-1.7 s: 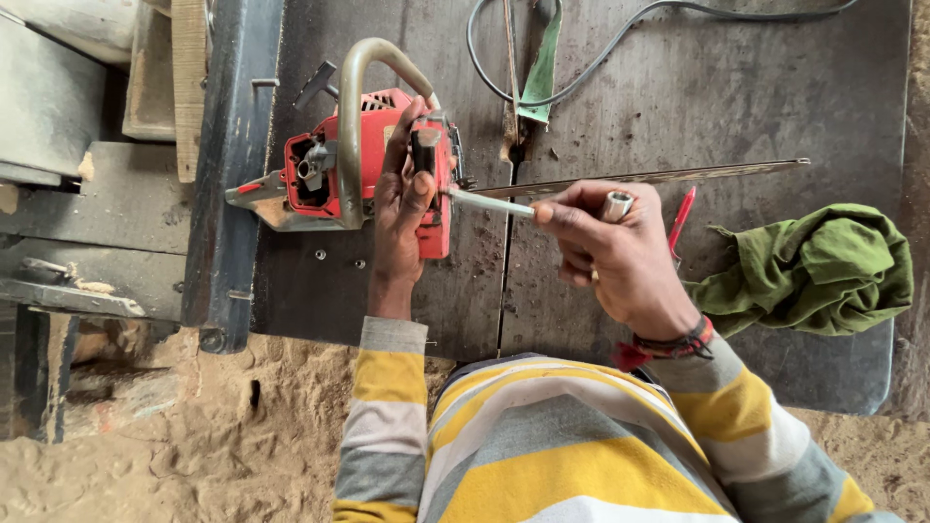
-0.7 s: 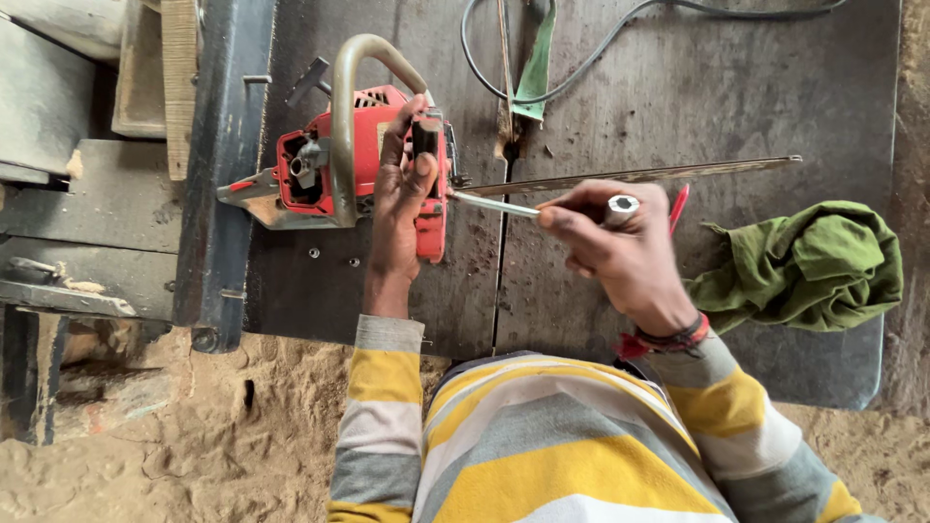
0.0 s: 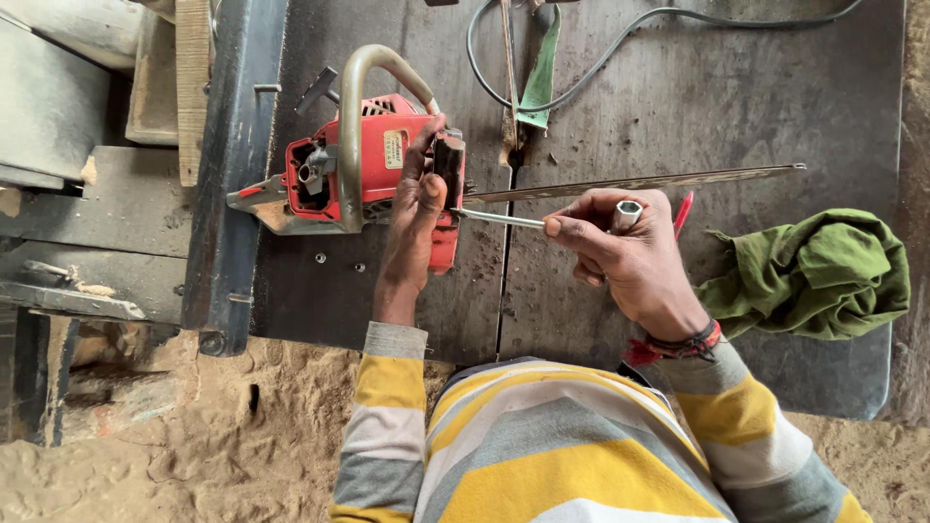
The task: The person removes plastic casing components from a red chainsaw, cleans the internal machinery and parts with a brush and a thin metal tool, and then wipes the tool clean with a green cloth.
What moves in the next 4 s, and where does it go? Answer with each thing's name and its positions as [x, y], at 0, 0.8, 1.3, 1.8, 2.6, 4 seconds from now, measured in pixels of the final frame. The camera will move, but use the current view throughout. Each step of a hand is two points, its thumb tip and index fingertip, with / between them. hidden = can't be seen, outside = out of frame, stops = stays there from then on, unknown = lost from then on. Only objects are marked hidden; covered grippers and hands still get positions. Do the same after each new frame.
red plastic chainsaw side cover: [445, 200] [443, 206] [441, 215] [439, 222] [445, 226] [449, 224]
metal socket wrench screwdriver: [539, 224] [542, 200] [528, 207] [536, 205] [524, 193] [518, 184]
left hand: [436, 178]/[444, 118] [401, 174]/[432, 133] [415, 165]/[386, 132] [441, 161]/[382, 162] [435, 163]/[394, 167] [434, 159]/[408, 167]
right hand: [544, 220]/[546, 229] [550, 203]/[548, 202] [540, 214]/[528, 213] [546, 214]/[539, 200] [533, 207]/[529, 192] [528, 200]/[524, 187]

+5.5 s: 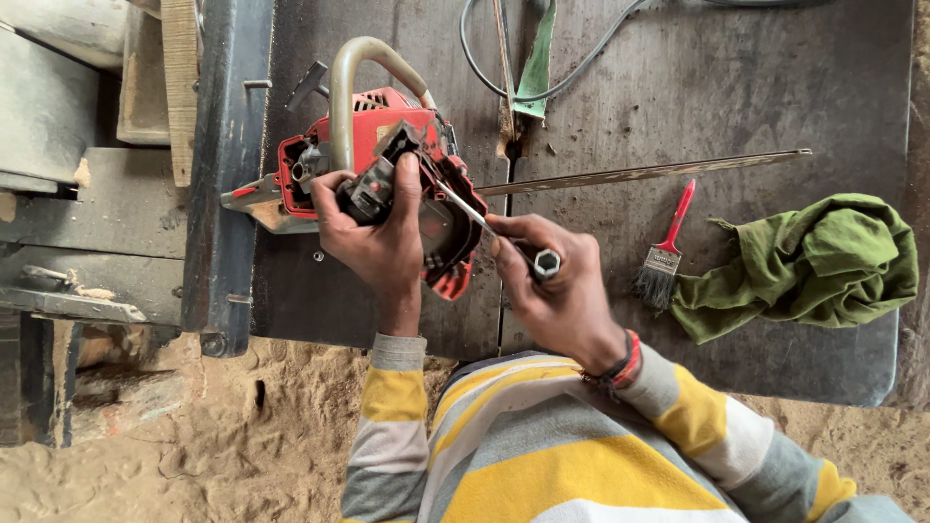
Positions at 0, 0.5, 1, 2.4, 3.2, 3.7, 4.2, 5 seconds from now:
red plastic chainsaw side cover: [434, 211] [436, 213] [446, 215] [439, 190] [445, 201] [465, 210] [453, 203] [457, 204]
metal socket wrench screwdriver: [490, 227] [489, 221] [497, 225] [507, 219] [496, 221] [507, 203] [530, 202] [510, 220]
left hand: [408, 161]/[374, 181] [403, 168]/[371, 189] [432, 185]/[393, 199] [423, 196]/[397, 169] [392, 191]/[392, 182] [405, 186]/[413, 188] [396, 180]/[401, 176] [407, 183]/[411, 174]
right hand: [502, 243]/[490, 225] [501, 235]/[488, 221] [505, 237]/[495, 227] [518, 229]/[511, 215] [507, 236]/[501, 216] [519, 211]/[513, 200] [543, 208]/[536, 194] [523, 233]/[523, 217]

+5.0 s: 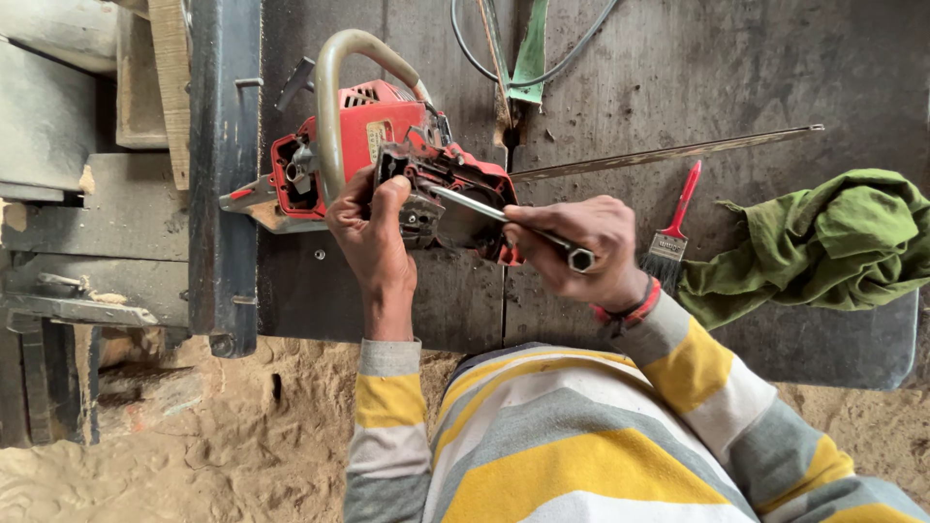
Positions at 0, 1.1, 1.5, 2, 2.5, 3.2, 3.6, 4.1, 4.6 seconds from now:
red plastic chainsaw side cover: [449, 199] [464, 196] [446, 190] [431, 186] [426, 179] [444, 193] [438, 187] [444, 190] [450, 190]
metal socket wrench screwdriver: [501, 216] [523, 176] [522, 217] [480, 210] [540, 230] [511, 203] [520, 201] [523, 207] [511, 204]
left hand: [396, 181]/[400, 171] [422, 184]/[426, 175] [419, 183]/[410, 169] [424, 190]/[403, 163] [402, 183]/[394, 165] [392, 186]/[392, 177] [405, 190]/[393, 172] [406, 187]/[399, 176] [412, 188]/[408, 176]
right hand: [516, 230]/[515, 213] [541, 187]/[538, 174] [536, 227]/[528, 212] [490, 228]/[484, 213] [553, 251]/[553, 244] [522, 215]/[518, 199] [534, 211]/[528, 203] [533, 217]/[529, 207] [523, 221]/[518, 207]

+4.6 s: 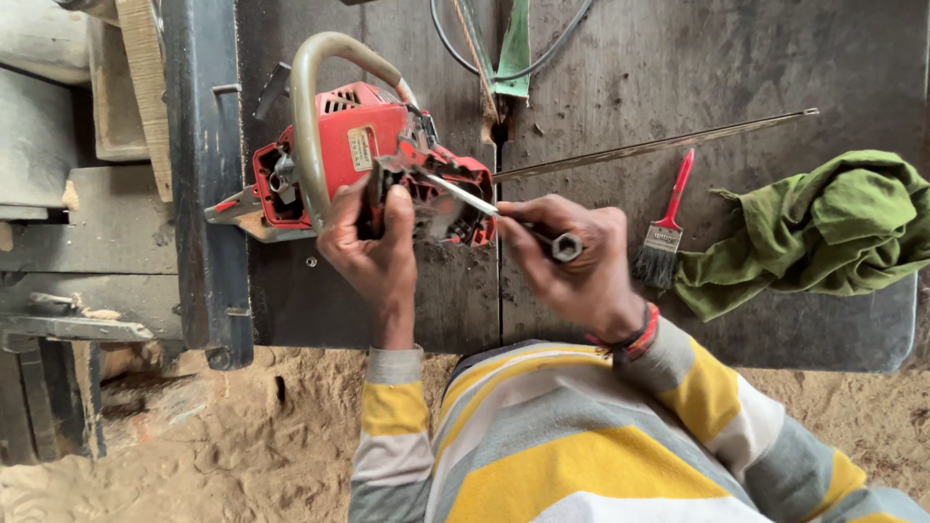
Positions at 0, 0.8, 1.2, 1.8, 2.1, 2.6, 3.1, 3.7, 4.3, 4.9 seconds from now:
red plastic chainsaw side cover: [434, 196] [438, 203] [432, 203] [434, 204] [426, 208] [435, 216] [431, 207] [443, 213] stops
metal socket wrench screwdriver: [496, 211] [495, 212] [515, 207] [529, 214] [522, 218] [528, 208] [531, 218] [542, 218] [543, 217] [535, 219]
left hand: [394, 196]/[390, 184] [399, 200]/[395, 185] [396, 190]/[388, 176] [402, 198]/[396, 187] [378, 198]/[382, 196] [365, 194]/[372, 191] [393, 197]/[387, 179] [374, 195]/[384, 197] [384, 191]/[391, 191] [403, 196]/[400, 183]
right hand: [509, 227]/[503, 213] [508, 221]/[501, 211] [526, 215]/[521, 207] [538, 225]/[536, 215] [530, 231]/[529, 219] [539, 210]/[537, 203] [538, 227]/[539, 216] [548, 224]/[554, 213] [552, 223]/[553, 211] [544, 227]/[550, 216]

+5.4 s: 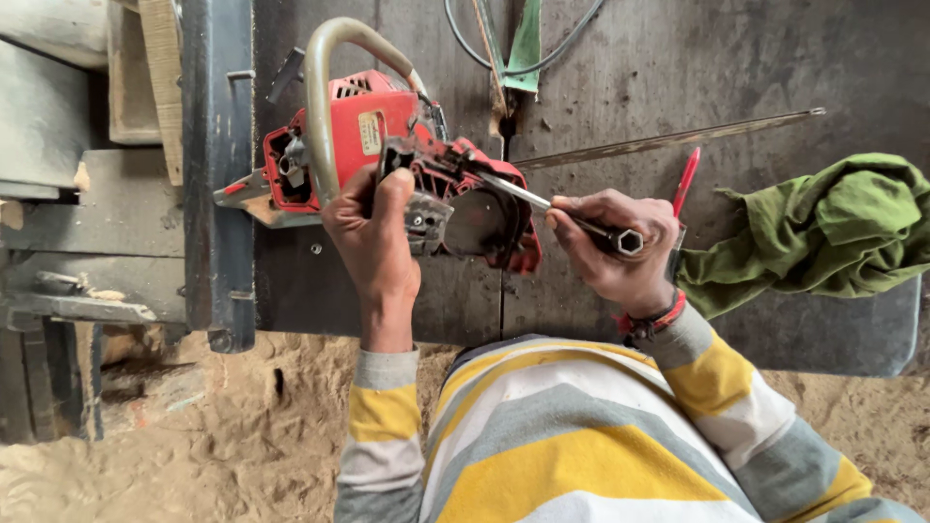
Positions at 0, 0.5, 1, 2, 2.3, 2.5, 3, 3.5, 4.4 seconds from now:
red plastic chainsaw side cover: [456, 202] [445, 229] [489, 240] [504, 245] [510, 248] [507, 248] [481, 231] [443, 231] [451, 234]
metal socket wrench screwdriver: [549, 205] [636, 194] [656, 234] [666, 251] [654, 251] [650, 252] [616, 244] [613, 220] [480, 262]
left hand: [397, 180]/[407, 194] [456, 234]/[441, 209] [539, 295]/[525, 219] [551, 294]/[541, 203] [553, 296]/[545, 212] [555, 292]/[545, 207] [443, 226]/[472, 214] [352, 224]/[414, 164] [373, 194]/[412, 171]
right hand: [557, 212]/[562, 204] [646, 195]/[643, 191] [665, 236]/[662, 234] [673, 255]/[669, 255] [667, 252]/[664, 250] [652, 256]/[651, 252] [622, 248]/[628, 247] [624, 231]/[614, 222] [506, 281]/[487, 261]

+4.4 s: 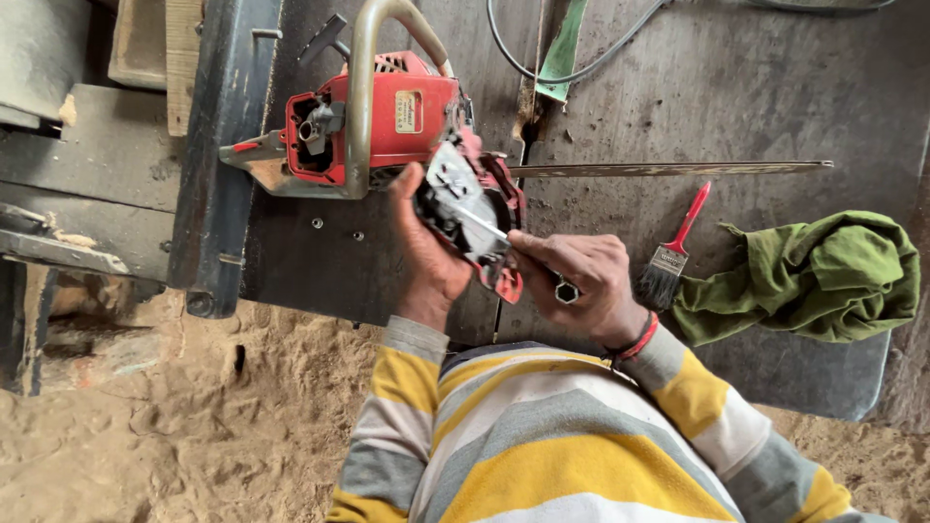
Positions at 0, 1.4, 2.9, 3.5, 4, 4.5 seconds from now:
red plastic chainsaw side cover: [471, 212] [462, 190] [489, 190] [479, 180] [475, 175] [471, 173]
metal socket wrench screwdriver: [507, 238] [564, 221] [591, 181] [583, 209] [577, 229] [580, 230]
left hand: [402, 159]/[441, 144] [492, 219]/[458, 136] [496, 248]/[490, 144] [496, 235]/[480, 136] [494, 229]/[471, 126] [486, 231]/[465, 127]
right hand: [528, 261]/[516, 237] [576, 230]/[572, 216] [599, 192]/[596, 191] [595, 218]/[590, 215] [584, 236]/[583, 232] [589, 233]/[588, 227]

